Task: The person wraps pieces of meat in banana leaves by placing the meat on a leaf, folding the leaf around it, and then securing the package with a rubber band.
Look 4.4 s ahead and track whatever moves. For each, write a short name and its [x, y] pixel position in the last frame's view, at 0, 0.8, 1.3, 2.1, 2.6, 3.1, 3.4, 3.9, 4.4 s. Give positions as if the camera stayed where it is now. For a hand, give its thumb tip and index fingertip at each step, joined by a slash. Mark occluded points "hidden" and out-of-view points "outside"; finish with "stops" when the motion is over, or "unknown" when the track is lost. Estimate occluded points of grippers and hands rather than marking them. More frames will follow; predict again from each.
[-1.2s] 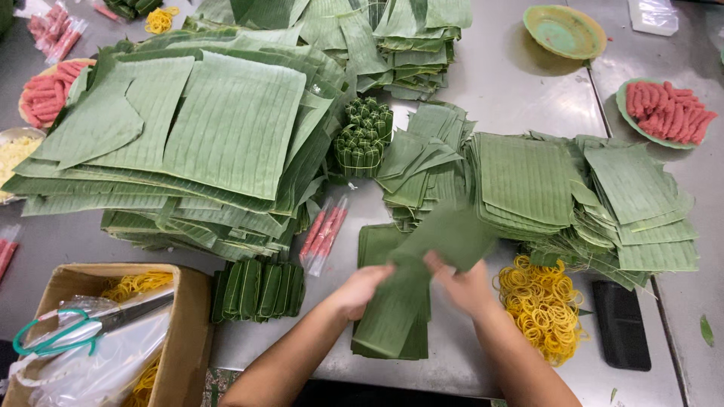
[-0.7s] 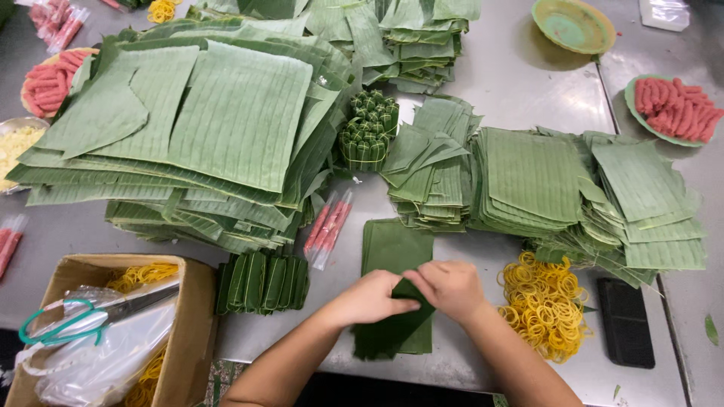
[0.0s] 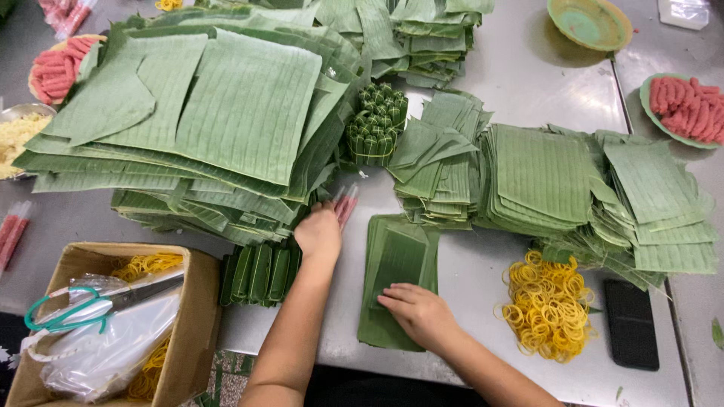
folded banana leaf strip: [399, 266] [398, 268] [398, 265] [399, 258] [396, 260] [400, 284] [400, 284] hidden hidden
plastic-wrapped pink meat stick: [336, 202] [392, 295] [391, 290] hidden hidden hidden hidden hidden hidden
rectangular banana leaf wrapper: [398, 285] [398, 285] [398, 285] [398, 285] [394, 292] [393, 274] [393, 271] [395, 269] [391, 255]
left hand: [331, 210]/[325, 211] [374, 284]/[365, 291] [381, 314]/[387, 296] [393, 288]/[393, 279] [378, 357]/[387, 330] [390, 299]/[387, 293] [391, 303]/[389, 291] [390, 295]/[390, 284] [390, 269]/[391, 257]
right hand: [392, 311]/[381, 298] [414, 303]/[420, 315] [402, 319]/[400, 294] [406, 291]/[404, 273] [404, 284]/[402, 264] [403, 310]/[403, 297] [399, 322]/[398, 302] [405, 303]/[403, 285] [404, 270]/[405, 254]

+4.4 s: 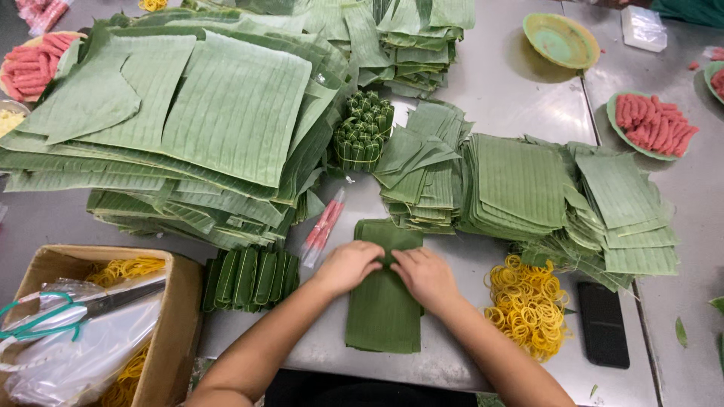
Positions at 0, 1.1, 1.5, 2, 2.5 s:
rectangular banana leaf wrapper: [387, 251] [395, 247] [394, 252] [414, 269] [418, 283]
left hand: [379, 268]/[380, 257] [402, 268]/[404, 229] [395, 275]/[396, 238] [394, 257]/[424, 277] [413, 314]/[419, 248]
right hand: [394, 269]/[395, 253] [395, 291]/[397, 252] [396, 273]/[395, 242] [403, 266]/[401, 256] [424, 255]/[417, 249]

